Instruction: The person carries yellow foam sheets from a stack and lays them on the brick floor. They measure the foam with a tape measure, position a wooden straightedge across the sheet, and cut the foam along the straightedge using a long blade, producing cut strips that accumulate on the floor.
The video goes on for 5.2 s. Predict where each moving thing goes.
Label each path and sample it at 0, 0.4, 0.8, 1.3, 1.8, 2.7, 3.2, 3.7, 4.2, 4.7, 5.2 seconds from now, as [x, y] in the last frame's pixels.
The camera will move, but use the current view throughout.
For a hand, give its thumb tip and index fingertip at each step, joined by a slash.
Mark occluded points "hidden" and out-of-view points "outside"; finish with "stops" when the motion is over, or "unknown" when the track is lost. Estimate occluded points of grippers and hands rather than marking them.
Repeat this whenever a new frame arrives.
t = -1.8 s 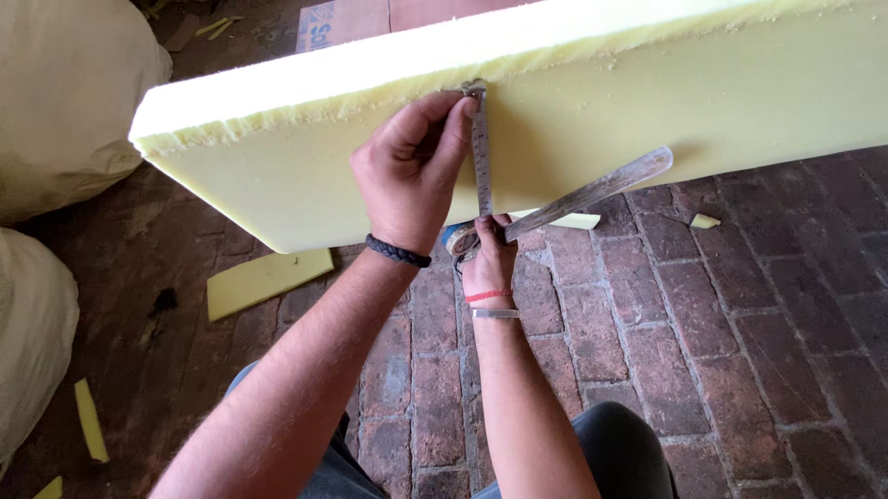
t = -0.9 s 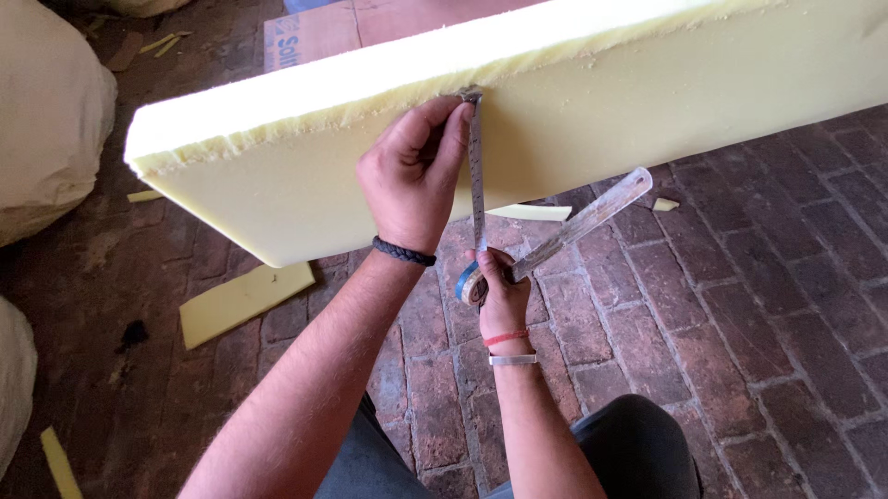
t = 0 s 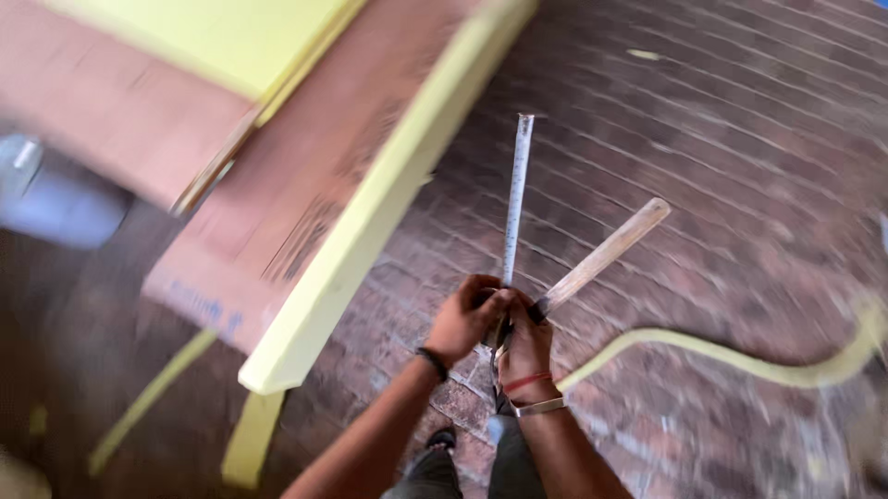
blue tape measure: [497, 305] outside outside outside outside outside outside outside outside outside outside
long flat metal blade: [594, 263] outside outside outside outside outside outside outside outside outside outside
left hand: [504, 294]/[498, 286] outside outside outside outside outside outside outside outside outside outside
right hand: [516, 296]/[509, 290] outside outside outside outside outside outside outside outside outside outside

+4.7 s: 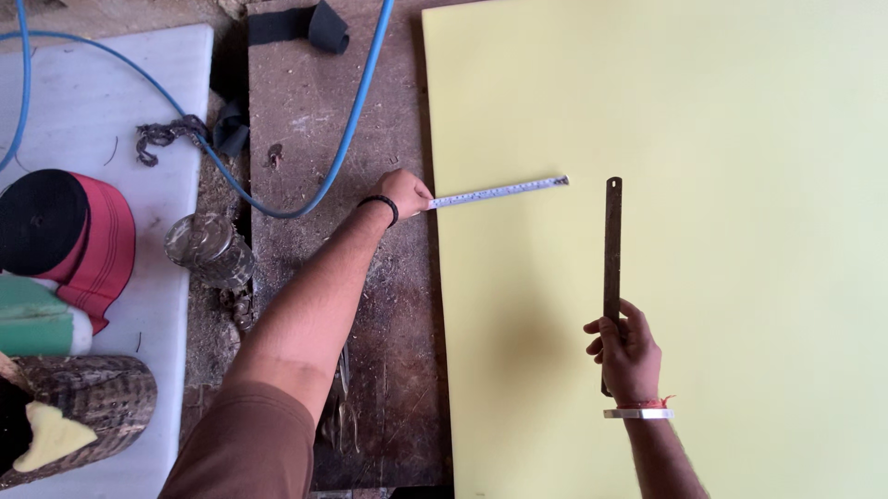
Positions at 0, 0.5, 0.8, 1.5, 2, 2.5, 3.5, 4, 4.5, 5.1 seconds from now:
blue tape measure: [422, 204] [424, 195] [426, 194] [424, 191] [430, 266] [536, 342] [704, 327] stops
long flat metal blade: [612, 277] [591, 252] [584, 239] [581, 234] [639, 295] [739, 353] [635, 279] [545, 324] [627, 379] [487, 342]
left hand: [431, 205]/[432, 201] [431, 203]/[434, 198] [431, 202]/[433, 197] [429, 196]/[432, 194] [442, 259]/[441, 257] [522, 294]/[534, 293] [482, 437]/[466, 393] [455, 431]/[430, 410] [464, 450]/[458, 434] [370, 498]/[365, 481]
right hand: [604, 320]/[609, 303] [593, 301]/[595, 277] [590, 287]/[590, 264] [591, 288]/[590, 267] [624, 336]/[625, 319] [719, 384]/[710, 377] [648, 352]/[631, 338] [555, 392]/[551, 389] [607, 447]/[604, 447] [492, 410]/[509, 414]

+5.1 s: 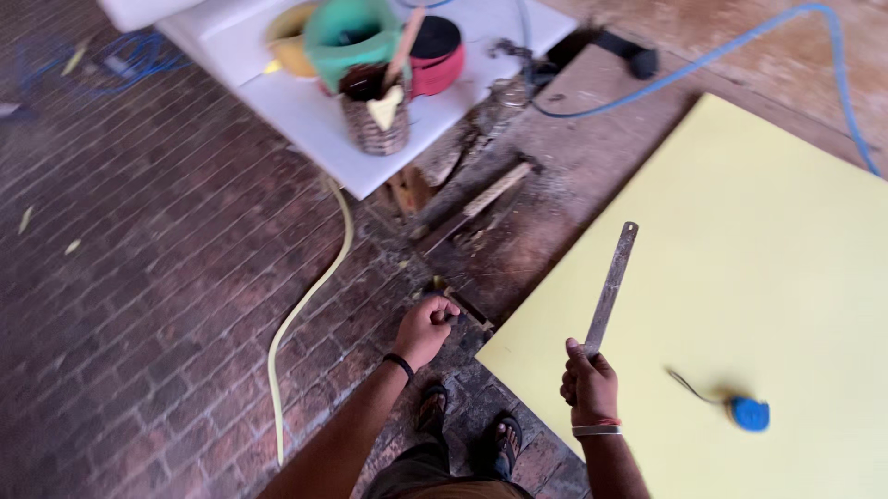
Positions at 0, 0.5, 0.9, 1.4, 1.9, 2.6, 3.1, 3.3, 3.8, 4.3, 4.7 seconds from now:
long flat metal blade: [606, 302] [426, 251] [266, 264] [105, 301] [44, 245] [7, 176] [49, 121] [101, 122] [198, 332] outside outside
left hand: [446, 327]/[452, 316] [314, 353]/[315, 336] [199, 391]/[187, 379] [84, 432]/[67, 433] [18, 384]/[1, 377] outside [14, 214]/[10, 203] [62, 189]/[58, 180] [155, 253]/[165, 244] [188, 454]/[196, 450] outside
right hand: [570, 343]/[576, 356] [424, 303]/[435, 314] [277, 315]/[293, 320] [131, 347]/[144, 345] [70, 284]/[80, 283] [31, 211]/[41, 212] [51, 160]/[57, 162] [89, 161]/[92, 167] [168, 330]/[165, 344] outside outside

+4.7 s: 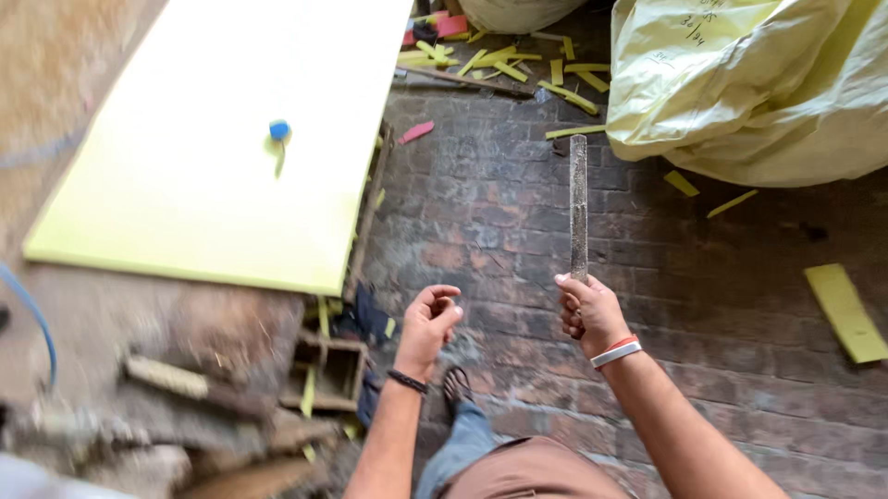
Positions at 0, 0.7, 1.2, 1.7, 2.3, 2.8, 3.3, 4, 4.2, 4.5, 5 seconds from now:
blue tape measure: [279, 130] [279, 130] [279, 130] [279, 130] [279, 130] [279, 130] [279, 130] [279, 130] [279, 130] [279, 130] [254, 139]
long flat metal blade: [579, 226] [583, 88] [569, 54] [529, 79] [494, 101] [556, 63] [637, 35] [451, 71] [420, 108] [408, 118] [391, 122]
long wooden straightedge: [451, 78] [451, 78] [451, 78] [451, 78] [428, 67] [491, 25] outside [311, 46] [288, 107] [273, 123] [250, 132]
left hand: [458, 311]/[455, 296] [494, 118]/[491, 115] [504, 53]/[503, 53] [497, 96]/[496, 96] [478, 114]/[480, 115] [514, 89]/[516, 92] [481, 59]/[483, 61] [378, 160]/[378, 161] [336, 207]/[337, 207] [294, 229]/[294, 227] [294, 164]/[279, 154]
right hand: [559, 276]/[572, 287] [562, 126]/[561, 128] [558, 85]/[554, 89] [529, 101]/[532, 106] [508, 103]/[510, 102] [562, 74]/[569, 81] [625, 61]/[631, 67] [458, 108]/[459, 111] [429, 142]/[431, 146] [424, 154]/[430, 156] [387, 145]/[394, 147]

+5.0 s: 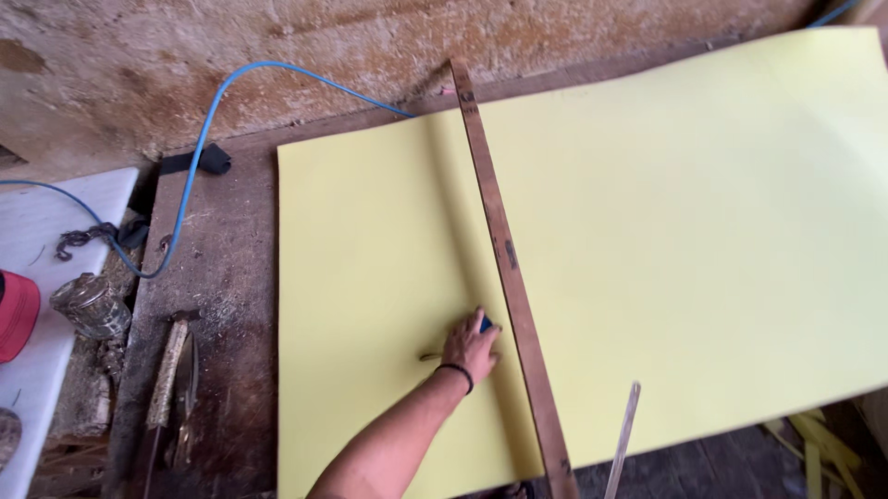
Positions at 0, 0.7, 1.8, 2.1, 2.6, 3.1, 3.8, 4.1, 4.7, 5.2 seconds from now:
blue tape measure: [483, 324] [415, 329] hidden hidden [351, 334] stops
long flat metal blade: [623, 444] [570, 363] [477, 326] [499, 314] [490, 314] [480, 384] [460, 407] [467, 402] [571, 338] [534, 312]
long wooden straightedge: [511, 277] [499, 272] [465, 226] [473, 228] [476, 246] [481, 276] [467, 277] [467, 286] [473, 333] [434, 318]
thin blue hose: [250, 65] [250, 65] [331, 44] outside [314, 123] stops
left hand: [492, 353]/[497, 327] [424, 332]/[418, 312] [408, 99]/[400, 94] [380, 2]/outside [469, 254]/[450, 228] [488, 269]/[468, 231] [465, 262]/[447, 233] [462, 264]/[444, 235] [473, 279]/[449, 247] [449, 369]/[433, 337]
right hand: [585, 454]/[590, 457] [556, 395]/[558, 398] [506, 317]/[530, 306] [507, 318]/[528, 307] [496, 356]/[519, 335] [503, 421]/[521, 392] [486, 418]/[499, 380] [494, 418]/[502, 376] [580, 394]/[599, 388] [542, 365]/[566, 355]

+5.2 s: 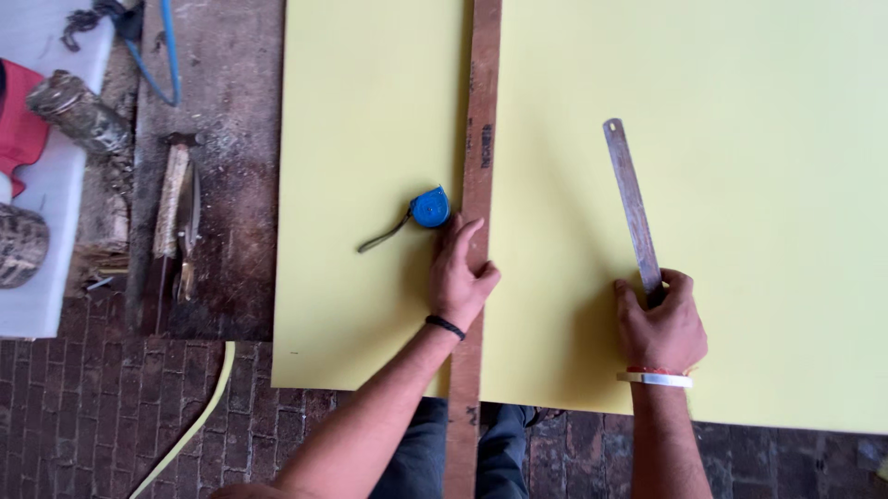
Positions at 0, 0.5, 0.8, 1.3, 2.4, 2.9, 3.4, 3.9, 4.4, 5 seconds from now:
long flat metal blade: [633, 211] [650, 207] [456, 209] [451, 199] outside outside [486, 195] [459, 186] [454, 181] [473, 195]
long wooden straightedge: [477, 194] [416, 217] [399, 219] [400, 222] [409, 149] [410, 145] [395, 190] [398, 228] [399, 225] [394, 178]
left hand: [487, 262]/[474, 219] [434, 267]/[419, 231] [417, 265]/[396, 222] [418, 330]/[384, 280] [425, 93]/[389, 29] [425, 101]/[401, 39] [412, 193]/[399, 149] [422, 337]/[384, 278] [422, 331]/[385, 277] [406, 158]/[381, 102]
right hand: [619, 286]/[661, 281] [617, 288]/[649, 293] [446, 291]/[498, 270] [441, 274]/[489, 257] [454, 80]/[486, 71] [462, 87]/[494, 80] [457, 273]/[489, 256] [441, 278]/[480, 255] [439, 275]/[476, 254] [460, 272]/[480, 261]

